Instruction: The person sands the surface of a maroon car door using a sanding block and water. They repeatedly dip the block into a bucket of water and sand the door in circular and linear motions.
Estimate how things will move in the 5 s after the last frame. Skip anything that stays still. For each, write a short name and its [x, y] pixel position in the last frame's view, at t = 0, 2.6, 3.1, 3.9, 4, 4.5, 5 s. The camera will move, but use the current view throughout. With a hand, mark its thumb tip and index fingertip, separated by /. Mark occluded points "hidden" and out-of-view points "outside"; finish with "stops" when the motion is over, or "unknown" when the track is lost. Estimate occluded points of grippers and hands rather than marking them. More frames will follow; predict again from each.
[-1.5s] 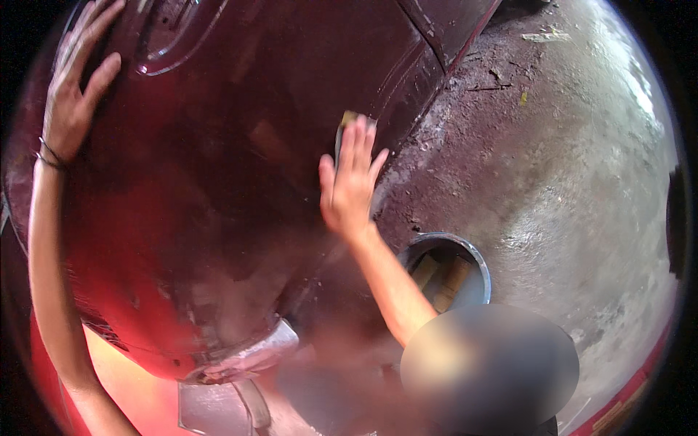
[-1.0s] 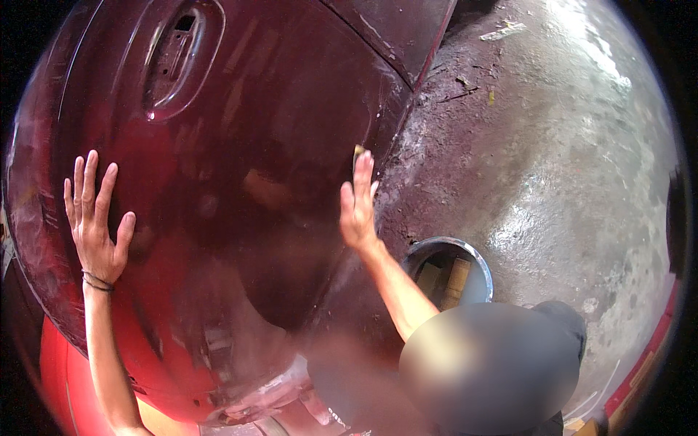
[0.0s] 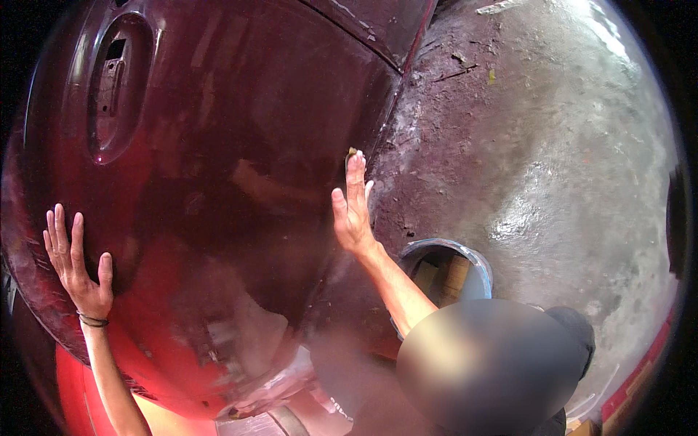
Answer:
yellow sanding block wrapped in gray sandpaper: [352, 163] hidden hidden [212, 258] [214, 170] [210, 143] [265, 126]
right hand: [342, 179]/[358, 145] [341, 167]/[367, 141] [312, 170]/[341, 136] [218, 281]/[204, 254] [212, 210]/[212, 166] [208, 187]/[200, 143] [257, 167]/[260, 122]

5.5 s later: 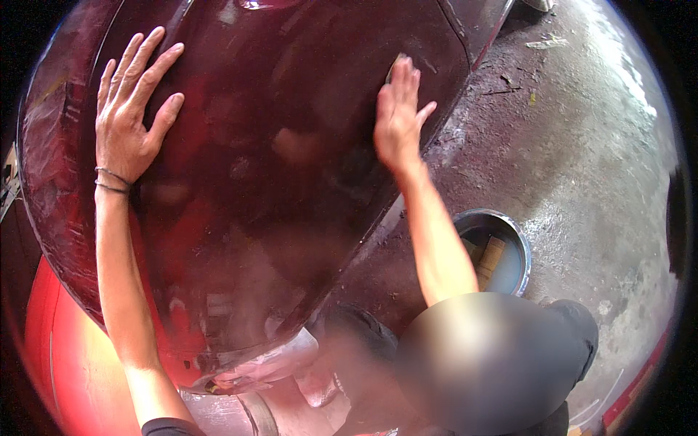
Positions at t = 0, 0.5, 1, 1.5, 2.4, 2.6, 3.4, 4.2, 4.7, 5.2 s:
yellow sanding block wrapped in gray sandpaper: [397, 73] [421, 75] [416, 34] [379, 62] [305, 130] [374, 29] [369, 82] [421, 47] [448, 32] [445, 46]
right hand: [380, 99]/[397, 69] [400, 98]/[419, 72] [400, 57]/[414, 30] [350, 10]/outside [301, 160]/[291, 124] [354, 60]/[365, 24] [349, 102]/[368, 64] [416, 15]/outside [430, 33]/[442, 18] [425, 57]/[443, 41]

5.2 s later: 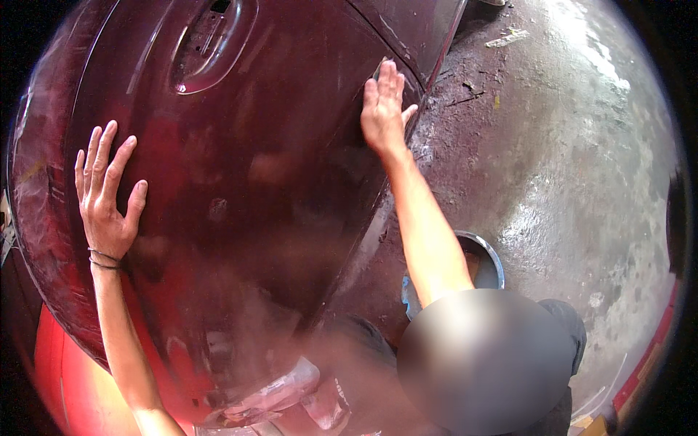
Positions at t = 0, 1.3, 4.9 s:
yellow sanding block wrapped in gray sandpaper: [383, 75] [400, 107] hidden
right hand: [363, 92]/[380, 70] [389, 110]/[403, 101] [359, 184]/[376, 168]

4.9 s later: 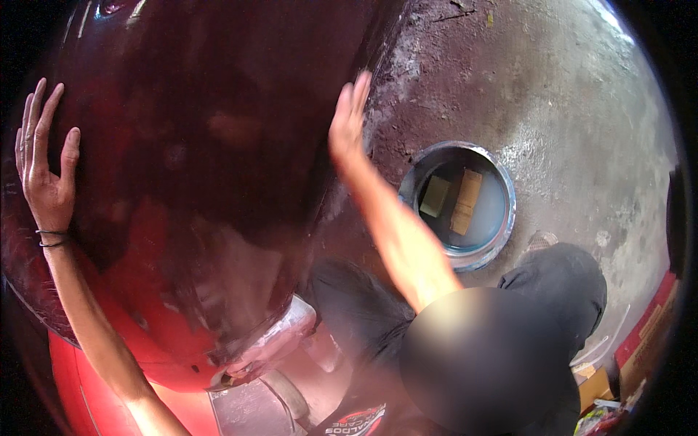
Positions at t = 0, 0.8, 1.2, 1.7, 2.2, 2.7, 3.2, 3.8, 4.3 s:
yellow sanding block wrapped in gray sandpaper: hidden hidden [341, 131] hidden hidden hidden hidden [366, 24] hidden
left hand: [63, 127]/[58, 86] [72, 133]/[62, 87] [71, 138]/[62, 94] [76, 132]/[64, 92] [75, 142]/[63, 99] [75, 140]/[64, 98] [66, 137]/[55, 95] [71, 133]/[60, 89] [69, 130]/[60, 85]
right hand: [347, 89]/[366, 74] [341, 109]/[362, 95] [328, 132]/[349, 111] [337, 107]/[366, 83] [347, 70]/[367, 44] [349, 75]/[364, 49] [351, 61]/[364, 34] [364, 33]/[375, 11] outside

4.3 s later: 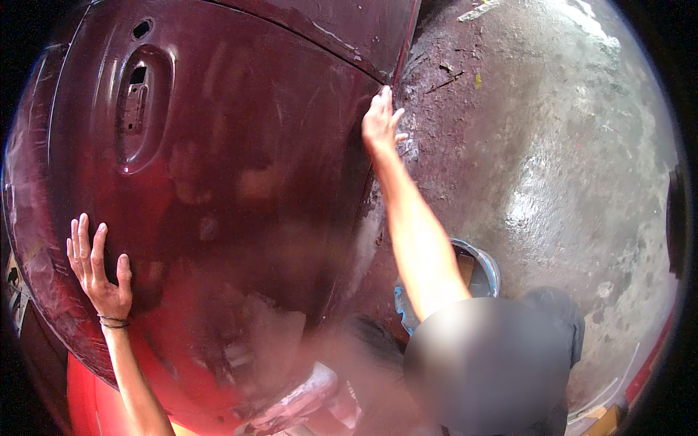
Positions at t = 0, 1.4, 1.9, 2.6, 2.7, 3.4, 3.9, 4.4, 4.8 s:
yellow sanding block wrapped in gray sandpaper: hidden [363, 277] [500, 229] [280, 225] [263, 238] [249, 158] [301, 115] hidden hidden
left hand: [116, 255]/[100, 224] [158, 272]/[143, 251] [473, 280]/[473, 284] [110, 222]/[96, 193] [115, 223]/[101, 192] [128, 225]/[113, 187] stops
right hand: [372, 99]/[382, 90] [369, 266]/[367, 259] [522, 233]/[510, 212] [275, 249]/[277, 210] [267, 262]/[265, 226] [249, 199]/[245, 161] [298, 148]/[300, 109] [292, 151]/[303, 110] [298, 88]/[313, 55]

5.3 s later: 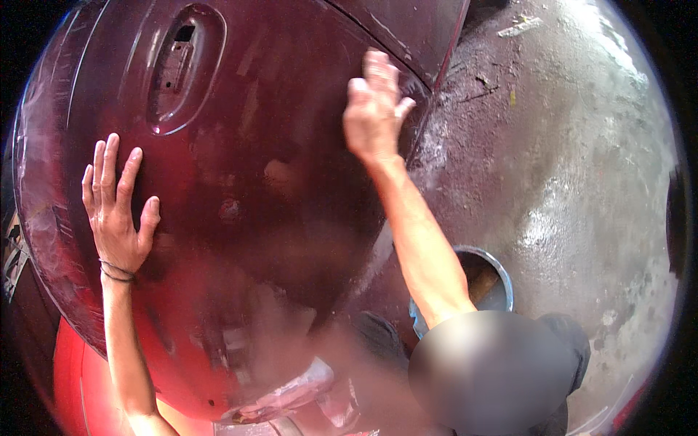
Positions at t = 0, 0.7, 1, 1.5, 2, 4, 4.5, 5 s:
yellow sanding block wrapped in gray sandpaper: hidden [375, 105] [372, 130] [377, 154] [399, 116] hidden hidden hidden
right hand: [353, 91]/[372, 61] [359, 129]/[375, 96] [361, 145]/[378, 113] [367, 167]/[382, 136] [388, 125]/[403, 100] [438, 146]/[441, 133] [496, 157]/[499, 118] unknown

